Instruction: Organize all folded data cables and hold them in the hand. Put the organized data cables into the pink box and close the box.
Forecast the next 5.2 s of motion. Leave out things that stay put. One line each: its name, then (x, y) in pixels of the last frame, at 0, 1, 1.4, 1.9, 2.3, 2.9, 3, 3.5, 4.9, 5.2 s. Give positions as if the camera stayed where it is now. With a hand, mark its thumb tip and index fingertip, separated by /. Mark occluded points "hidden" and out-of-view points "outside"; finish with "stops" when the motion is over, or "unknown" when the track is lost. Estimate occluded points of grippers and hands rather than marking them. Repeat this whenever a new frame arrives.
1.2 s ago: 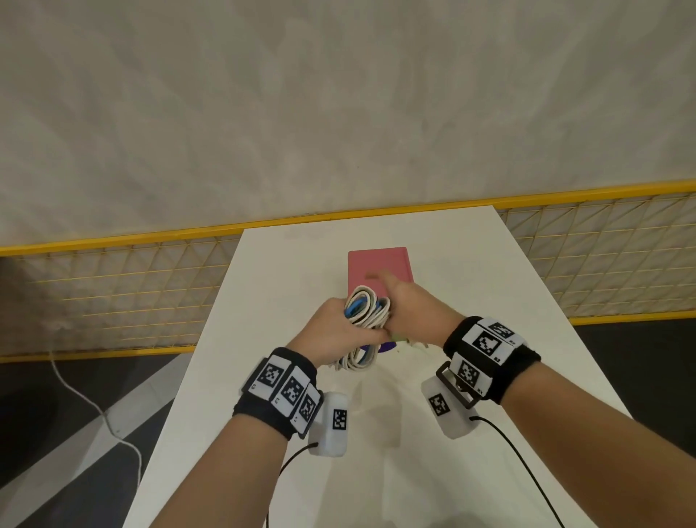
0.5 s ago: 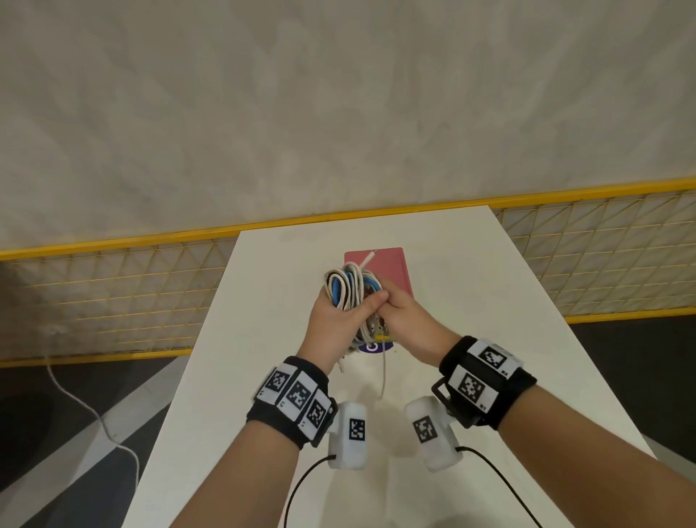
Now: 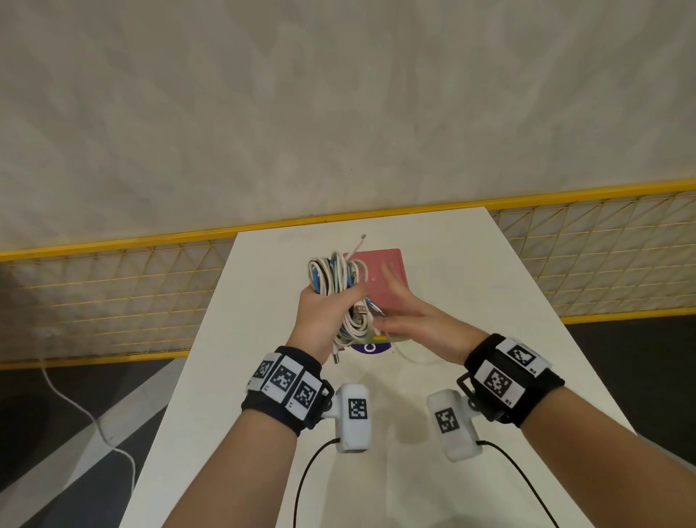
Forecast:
bundle of white and blue data cables: (341, 294) (341, 299) (340, 300) (348, 301) (351, 300) (359, 317) (359, 318) (358, 319) (388, 339) (386, 346)
green drawer of the pink box: hidden (381, 335) (381, 335) (381, 335) (381, 335) (389, 333) (391, 334) (386, 350) (381, 353) (381, 353)
left hand: (369, 286)/(362, 283) (366, 296)/(351, 286) (356, 305)/(349, 294) (370, 303)/(354, 286) (371, 307)/(356, 289) (362, 340)/(358, 312) (362, 341)/(355, 300) (360, 341)/(351, 294) (389, 360)/(372, 342) (394, 366)/(362, 333)
right hand: (367, 319)/(375, 263) (370, 320)/(374, 279) (384, 299)/(370, 265) (375, 301)/(366, 309) (384, 326)/(354, 314) (380, 338)/(406, 323) (379, 337)/(397, 330) (393, 373)/(403, 358) (405, 372)/(394, 330) (401, 373)/(392, 326)

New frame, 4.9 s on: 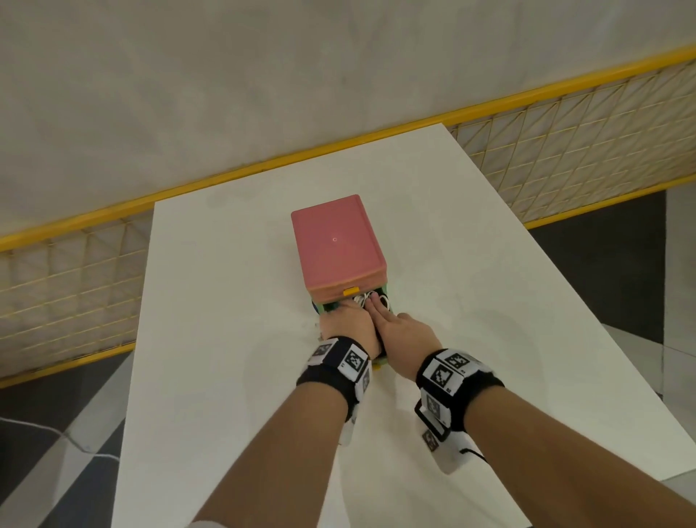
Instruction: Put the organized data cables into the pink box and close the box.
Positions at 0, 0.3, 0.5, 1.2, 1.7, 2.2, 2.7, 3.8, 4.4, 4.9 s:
bundle of white and blue data cables: (364, 305) (363, 313) (361, 309) (361, 317) (362, 319) (360, 321) (361, 319) (358, 305) (347, 306) (347, 305)
left hand: (370, 327)/(347, 311) (375, 332)/(333, 303) (378, 328)/(330, 299) (371, 335)/(344, 305) (372, 344)/(359, 313) (352, 363)/(369, 336) (347, 361)/(358, 360) (354, 308)/(326, 257) (335, 308)/(330, 257) (327, 305)/(331, 256)
right hand: (389, 338)/(369, 294) (386, 340)/(366, 290) (397, 342)/(361, 304) (402, 341)/(369, 308) (388, 351)/(372, 329) (405, 353)/(377, 337) (398, 388)/(377, 347) (405, 354)/(370, 333) (369, 311)/(349, 301) (373, 318)/(363, 303)

